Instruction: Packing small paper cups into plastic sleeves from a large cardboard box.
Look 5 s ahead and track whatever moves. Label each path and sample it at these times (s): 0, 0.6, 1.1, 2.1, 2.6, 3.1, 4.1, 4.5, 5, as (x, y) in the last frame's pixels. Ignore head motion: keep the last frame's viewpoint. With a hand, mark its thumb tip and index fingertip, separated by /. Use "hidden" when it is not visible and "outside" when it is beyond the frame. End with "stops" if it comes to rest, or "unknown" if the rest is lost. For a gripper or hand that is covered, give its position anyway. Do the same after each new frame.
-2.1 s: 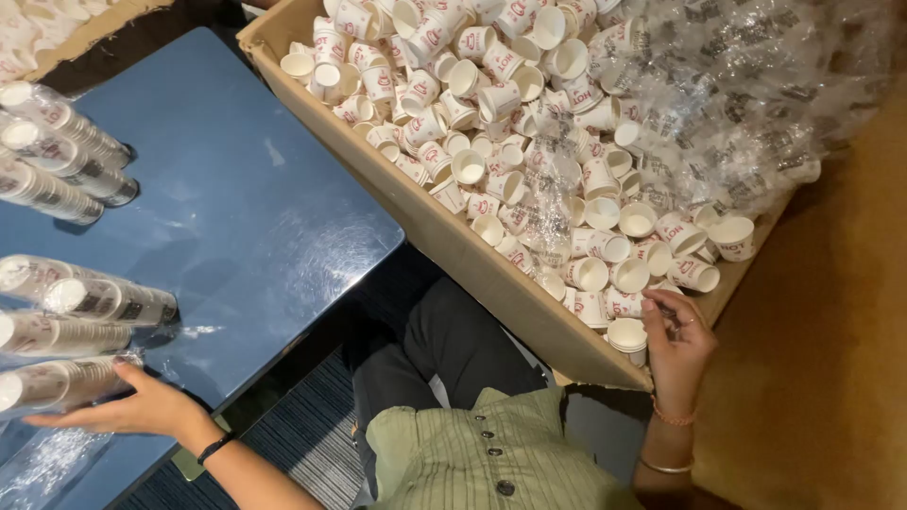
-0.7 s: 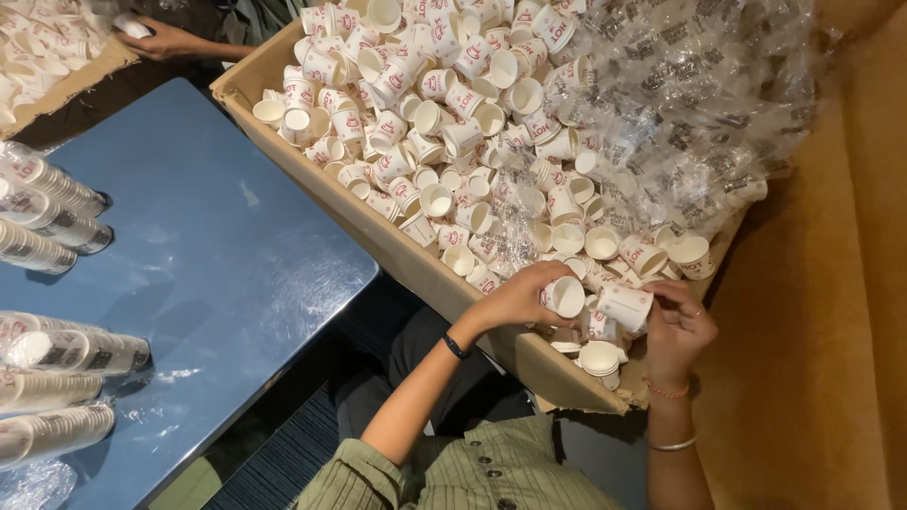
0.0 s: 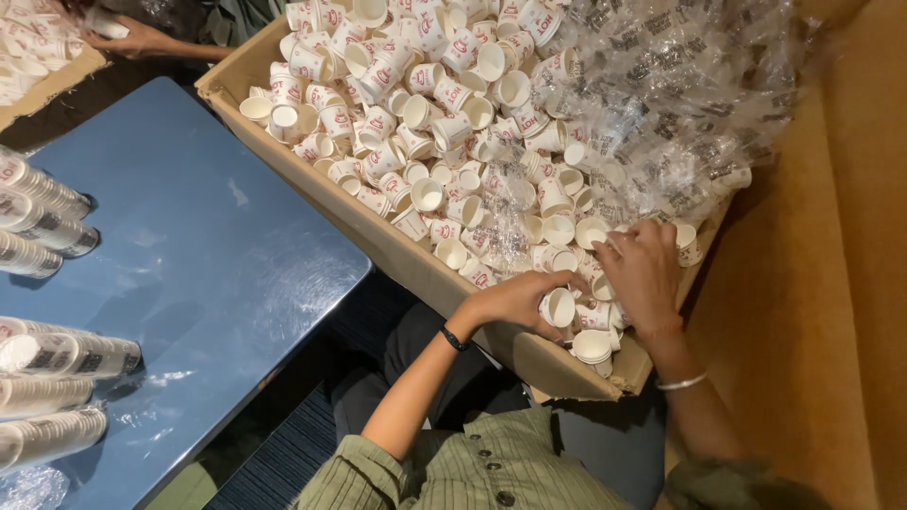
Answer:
tall stack of white paper cups: (558, 307) (553, 289) (537, 271) (543, 290) (545, 288) (550, 291) (554, 292) (552, 294) (546, 274)
short stack of nested paper cups: (682, 241) (603, 227) (607, 294) (595, 303) (604, 300) (615, 300) (617, 298) (587, 295) hidden
left hand: (564, 341)/(586, 296) (569, 321)/(577, 278) (529, 287)/(552, 239) (544, 308)/(556, 267) (536, 300)/(555, 265) (545, 304)/(557, 268) (541, 304)/(557, 267) (545, 309)/(564, 272) (537, 291)/(542, 248)
right hand: (596, 248)/(613, 235) (630, 227)/(631, 202) (624, 289)/(621, 274) (609, 296)/(608, 283) (619, 292)/(619, 283) (623, 289)/(634, 281) (635, 284)/(632, 270) (607, 287)/(614, 281) (564, 336)/(583, 326)

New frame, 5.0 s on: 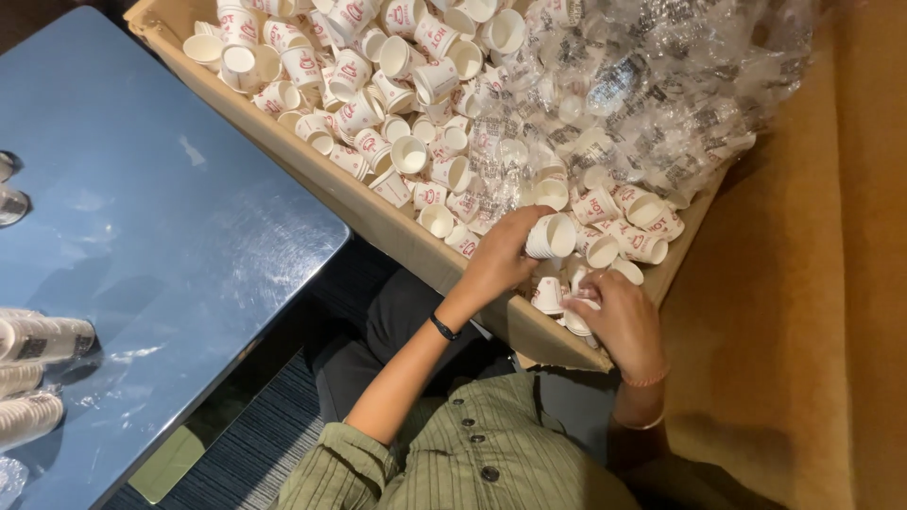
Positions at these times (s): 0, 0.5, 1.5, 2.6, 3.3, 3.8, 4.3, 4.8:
tall stack of white paper cups: (550, 237) (558, 252) (560, 261) (534, 214) (563, 254) (555, 258) (556, 262) (559, 252)
few nested paper cups: (582, 316) (613, 268) (603, 276) hidden hidden hidden hidden hidden
few nested paper cups: hidden hidden hidden (548, 296) (626, 284) (601, 274) (589, 278) (626, 285)
left hand: (539, 255)/(547, 209) (547, 270)/(564, 226) (547, 278)/(565, 234) (531, 240)/(525, 191) (551, 264)/(567, 224) (543, 275)/(568, 235) (543, 274)/(566, 239) (533, 259)/(560, 224)
right hand: (566, 300)/(585, 290) (644, 264)/(649, 255) (628, 265)/(630, 253) (549, 315)/(539, 294) (656, 287)/(658, 279) (629, 276)/(631, 267) (613, 270)/(615, 264) (638, 281)/(667, 283)

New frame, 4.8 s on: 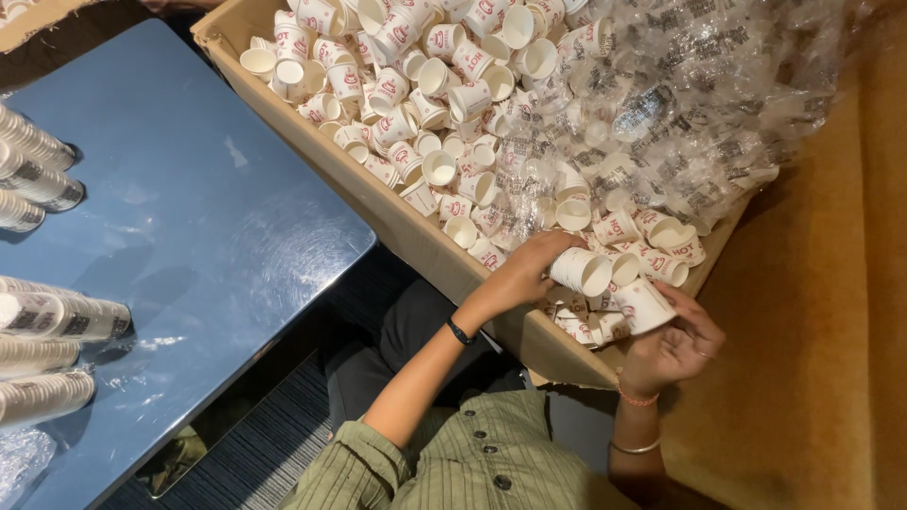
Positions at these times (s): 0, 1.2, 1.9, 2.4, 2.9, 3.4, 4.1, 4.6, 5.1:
tall stack of white paper cups: (578, 271) (563, 237) (582, 278) (582, 283) (585, 283) (583, 276) (584, 277) (596, 269) (582, 244)
nested paper cups printed HOT: hidden (578, 278) (645, 295) (635, 306) (636, 307) (624, 302) (620, 298) hidden hidden
left hand: (552, 277)/(581, 244) (557, 265)/(558, 218) (578, 298)/(589, 260) (567, 308)/(593, 268) (567, 304)/(593, 266) (576, 299)/(592, 256) (573, 291)/(589, 257) (579, 292)/(590, 250) (564, 274)/(575, 228)
right hand: (656, 303)/(685, 306) (565, 293)/(591, 275) (622, 315)/(684, 307) (627, 320)/(682, 292) (621, 323)/(666, 305) (606, 323)/(641, 305) (626, 321)/(631, 316) (615, 316)/(622, 290) (607, 302)/(608, 297)

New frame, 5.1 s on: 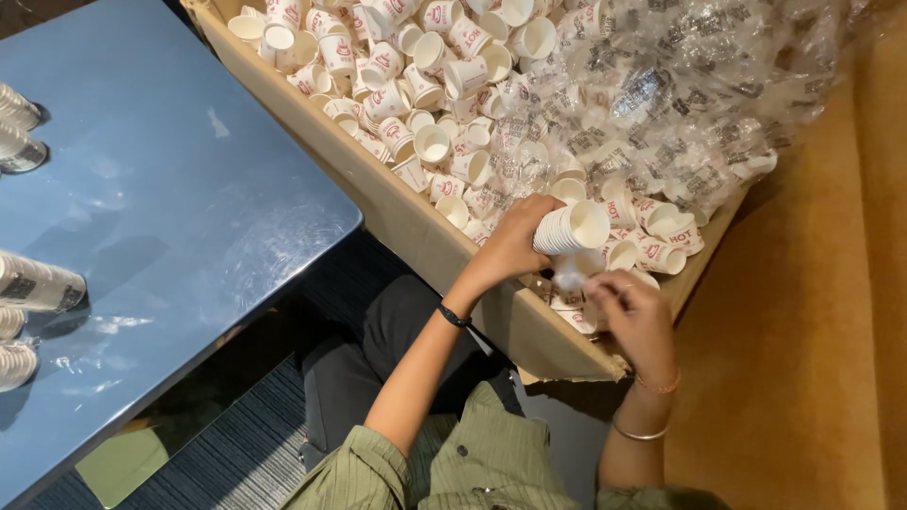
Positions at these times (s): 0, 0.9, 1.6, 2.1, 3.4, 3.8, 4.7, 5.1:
tall stack of white paper cups: (570, 228) (584, 246) (589, 241) (586, 242) (589, 242) (587, 256) stops
white paper cup with red print: hidden hidden hidden hidden (590, 293) (649, 264) (643, 261) hidden
left hand: (551, 259)/(563, 211) (550, 261)/(571, 228) (546, 255)/(565, 222) (546, 257)/(565, 221) (547, 255)/(566, 221) (541, 268)/(567, 231) stops
right hand: (593, 287)/(594, 283) (598, 294)/(606, 280) (654, 265)/(658, 247) (669, 281)/(669, 258) (575, 296)/(590, 286) (645, 280)/(678, 251) (641, 274)/(642, 256) (671, 260)/(694, 240)

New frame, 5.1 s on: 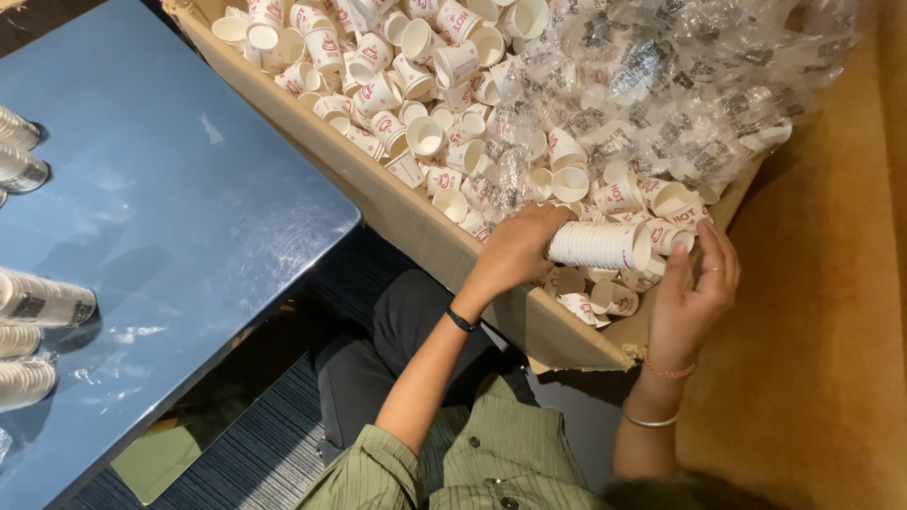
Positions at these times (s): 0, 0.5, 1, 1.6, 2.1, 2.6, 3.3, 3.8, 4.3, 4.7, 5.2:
tall stack of white paper cups: (597, 245) (598, 243) (596, 239) (603, 236) (602, 234) (606, 240) (606, 287) (662, 255) (663, 260) (655, 258) (622, 330)
clear plastic sleeve: (516, 159) (516, 159) (516, 159) (516, 159) (516, 159) (516, 159) (516, 159) (514, 143) (502, 172) (463, 204) (478, 196)
white paper cup with red print: hidden hidden hidden hidden (700, 235) (654, 240) hidden hidden hidden hidden hidden
left hand: (549, 258)/(570, 220) (551, 257)/(572, 218) (552, 254)/(569, 216) (553, 252)/(571, 216) (553, 251)/(569, 217) (553, 251)/(570, 218) (554, 266)/(598, 197) (547, 222)/(537, 160) (506, 222)/(482, 188) (484, 265)/(438, 206) (454, 254)/(432, 223)
right hand: (678, 245)/(701, 223) (636, 269)/(655, 249) (679, 257)/(714, 245) (617, 276)/(629, 272) (699, 258)/(702, 253) (696, 269)/(719, 236) (671, 309)/(608, 231) (722, 268)/(679, 230) (723, 280)/(683, 248) (718, 289)/(677, 244) (674, 344)/(628, 294)

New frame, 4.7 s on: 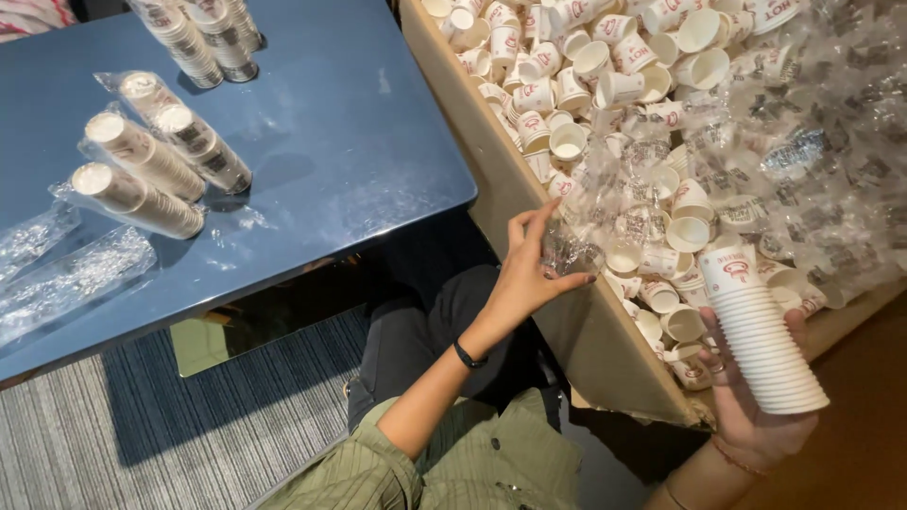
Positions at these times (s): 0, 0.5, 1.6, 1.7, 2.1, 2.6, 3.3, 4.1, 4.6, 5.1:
tall stack of white paper cups: (761, 329) (709, 377) (613, 354) (618, 354) (607, 346) (598, 356) (491, 368) (480, 358) (492, 355) (490, 349)
clear plastic sleeve: (588, 213) (600, 212) (619, 226) (619, 225) (615, 230) (568, 248) (443, 308) (441, 333) (454, 331) (470, 326)
left hand: (585, 274)/(565, 206) (559, 256)/(549, 222) (582, 273)/(587, 259) (585, 274)/(587, 262) (590, 294)/(594, 287) (566, 318)/(568, 316) (452, 341)/(458, 338) (468, 355)/(468, 356) (485, 359)/(488, 356) (490, 374)/(491, 367)
right hand: (823, 380)/(790, 324) (762, 409)/(727, 347) (634, 395)/(626, 344) (629, 395)/(627, 344) (614, 388)/(619, 335) (592, 381)/(607, 350) (517, 394)/(497, 350) (510, 366)/(506, 351) (523, 367)/(530, 325) (503, 373)/(508, 348)

